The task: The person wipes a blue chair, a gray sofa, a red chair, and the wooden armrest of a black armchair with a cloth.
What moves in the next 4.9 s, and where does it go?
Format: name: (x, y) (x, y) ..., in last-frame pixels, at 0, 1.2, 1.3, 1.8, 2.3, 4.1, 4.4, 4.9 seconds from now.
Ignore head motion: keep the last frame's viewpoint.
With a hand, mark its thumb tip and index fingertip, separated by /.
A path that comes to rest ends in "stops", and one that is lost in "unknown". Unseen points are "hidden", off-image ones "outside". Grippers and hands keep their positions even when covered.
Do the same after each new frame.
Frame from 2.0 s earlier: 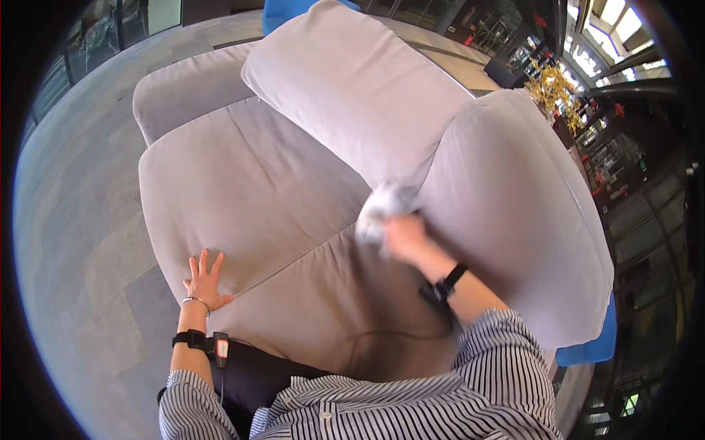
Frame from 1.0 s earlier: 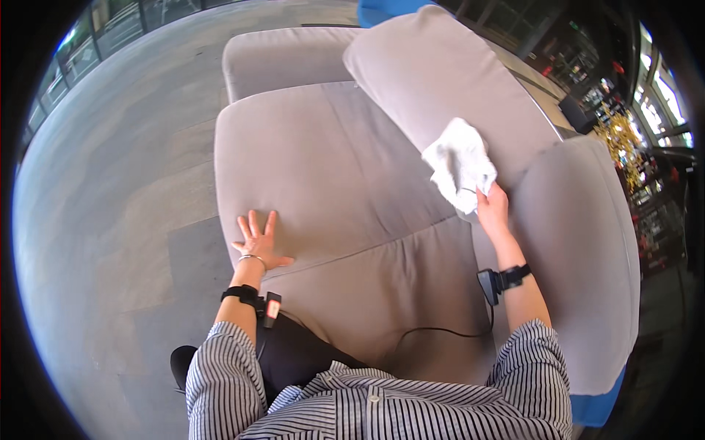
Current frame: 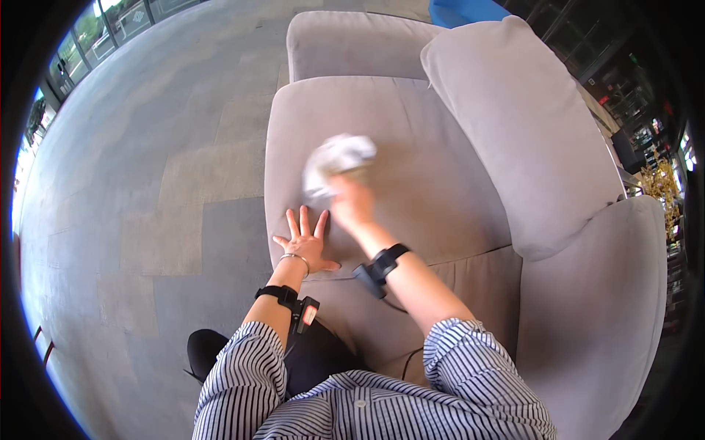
white cleaning cloth: (336, 164) (522, 255) (509, 282) (483, 295) (415, 329) (415, 242) (390, 335) (394, 301)
right hand: (340, 195)/(330, 179) (532, 274)/(529, 266) (510, 308)/(507, 305) (505, 318)/(510, 299) (422, 343)/(417, 328) (424, 267)/(404, 258) (396, 322)/(393, 324) (398, 295)/(397, 297)

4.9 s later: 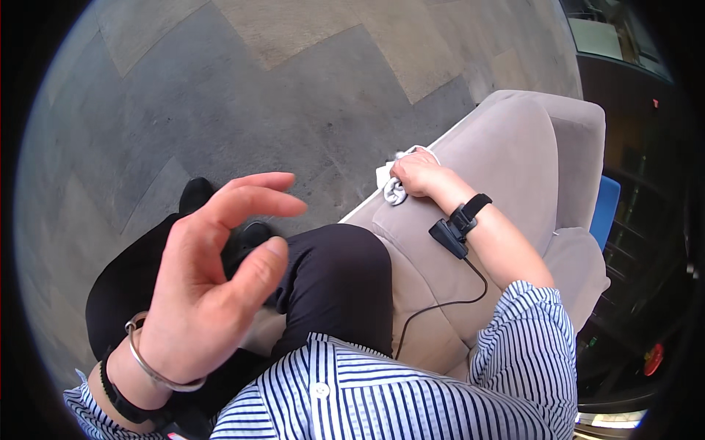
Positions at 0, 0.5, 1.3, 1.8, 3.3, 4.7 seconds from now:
white cleaning cloth: (397, 181) (500, 138) (456, 232) (434, 221) (598, 190) (603, 172)
left hand: (296, 251)/(300, 218) (312, 233)/(328, 206) (236, 239)/(242, 226) (218, 272)/(226, 253) (587, 132)/(581, 123) (587, 124)/(582, 116)
right hand: (409, 180)/(402, 181) (514, 175)/(515, 153) (456, 234)/(462, 234) (452, 233)/(451, 234) (597, 209)/(590, 210) (606, 176)/(604, 175)

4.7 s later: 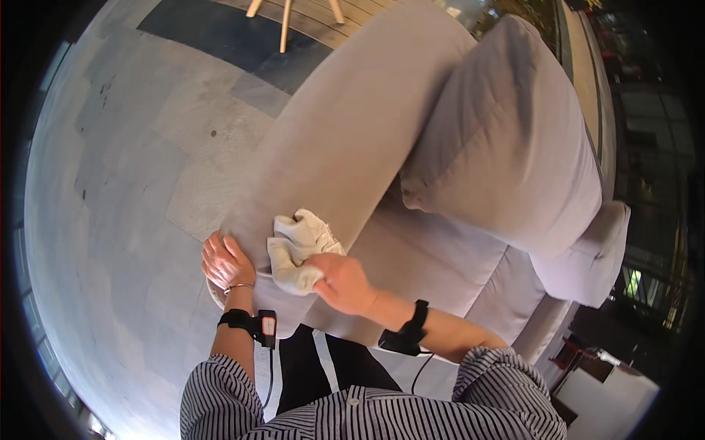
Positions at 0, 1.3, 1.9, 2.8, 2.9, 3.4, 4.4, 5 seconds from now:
white cleaning cloth: (301, 251) (286, 300) (313, 294) (385, 330) (374, 326) (396, 400) (405, 438) outside
left hand: (227, 237)/(217, 234) (228, 216)/(218, 218) (280, 256)/(242, 195) (255, 221)/(232, 173) (252, 224)/(230, 175) (277, 243)/(270, 213) (489, 375)/(487, 366) (513, 413)/(513, 408)
right hand: (319, 280)/(310, 261) (292, 337)/(285, 318) (303, 314)/(304, 306) (375, 334)/(377, 332) (361, 328)/(362, 324) (393, 405)/(391, 404) outside outside

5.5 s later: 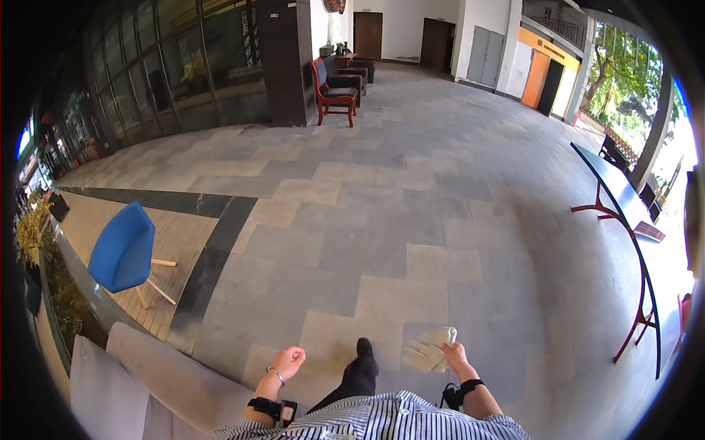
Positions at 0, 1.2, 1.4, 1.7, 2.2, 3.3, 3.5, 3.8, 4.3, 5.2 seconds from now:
white cleaning cloth: (431, 350) (420, 167) (406, 156) (413, 144) (392, 103) (348, 90) (332, 82) (313, 73) (312, 67) (305, 65)
left hand: (304, 354)/(303, 353) (367, 176)/(362, 180) (363, 155)/(360, 160) (372, 129)/(369, 133) (395, 106)/(389, 101) (348, 87)/(343, 89) (332, 81)/(327, 81) (314, 73)/(309, 72) (316, 70)/(312, 65) (309, 67)/(304, 66)
right hand: (444, 346)/(448, 350) (427, 162)/(431, 168) (412, 149)/(416, 155) (416, 140)/(420, 146) (395, 102)/(397, 106) (402, 92)/(402, 95) (395, 85)/(394, 88) (384, 83)/(384, 85) (384, 83)/(385, 84) (347, 95)/(348, 99)

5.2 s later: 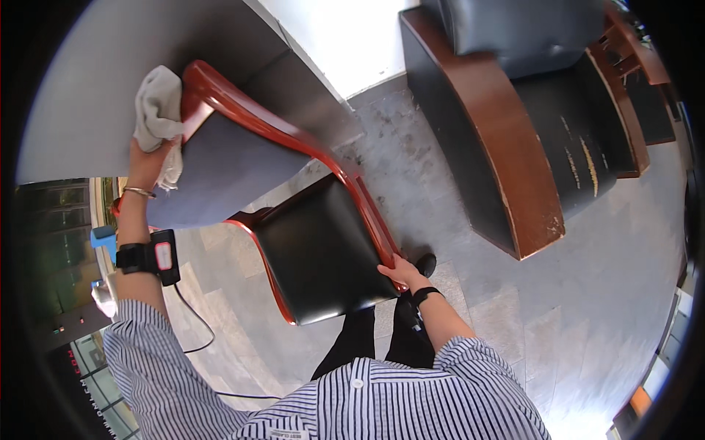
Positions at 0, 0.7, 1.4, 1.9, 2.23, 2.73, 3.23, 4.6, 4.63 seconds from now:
white cleaning cloth: (160, 115) (138, 98) (245, 59) (226, 176) (297, 105) (245, 210) (322, 207) (310, 271) (312, 274)
left hand: (174, 136)/(164, 121) (147, 114)/(141, 96) (251, 65)/(238, 30) (214, 174)/(219, 153) (283, 109)/(289, 82) (246, 217)/(250, 209) (336, 214)/(312, 198) (307, 282)/(301, 262) (310, 288)/(305, 268)
right hand: (380, 268)/(394, 256) (379, 245)/(393, 240) (421, 245)/(434, 237) (418, 234)/(434, 213) (421, 233)/(438, 216) (419, 234)/(434, 215) (418, 233)/(433, 214) (427, 229)/(438, 212) (428, 229)/(439, 212)

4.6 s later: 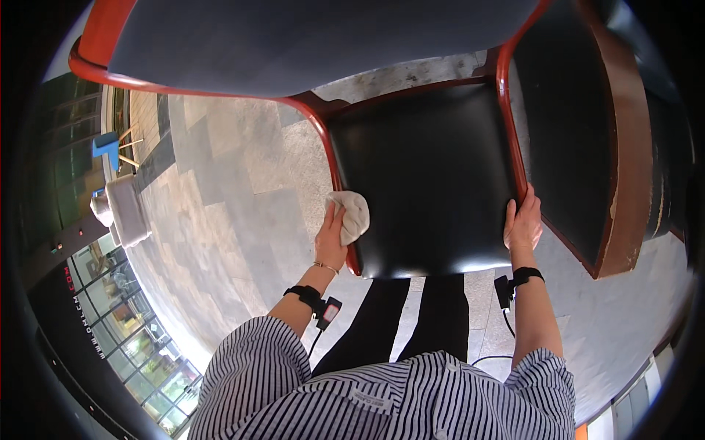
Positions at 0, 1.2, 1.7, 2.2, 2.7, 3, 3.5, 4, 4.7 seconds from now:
white cleaning cloth: (349, 216) (451, 260) (508, 175) (508, 169) (637, 153) (639, 162) (640, 172) (632, 121) (608, 60)
left hand: (342, 233)/(342, 206) (440, 286)/(444, 265) (496, 189)/(504, 169) (498, 179)/(509, 156) (626, 159)/(643, 150) (629, 165)/(648, 160) (628, 176)/(647, 166) (622, 124)/(638, 117) (599, 65)/(610, 54)
right hand: (513, 201)/(530, 185) (505, 198)/(526, 184) (534, 247)/(536, 238) (505, 319)/(501, 315) (574, 293)/(582, 288) (611, 252)/(620, 267) (613, 256)/(623, 276) (621, 267)/(637, 270) (623, 271)/(635, 271)

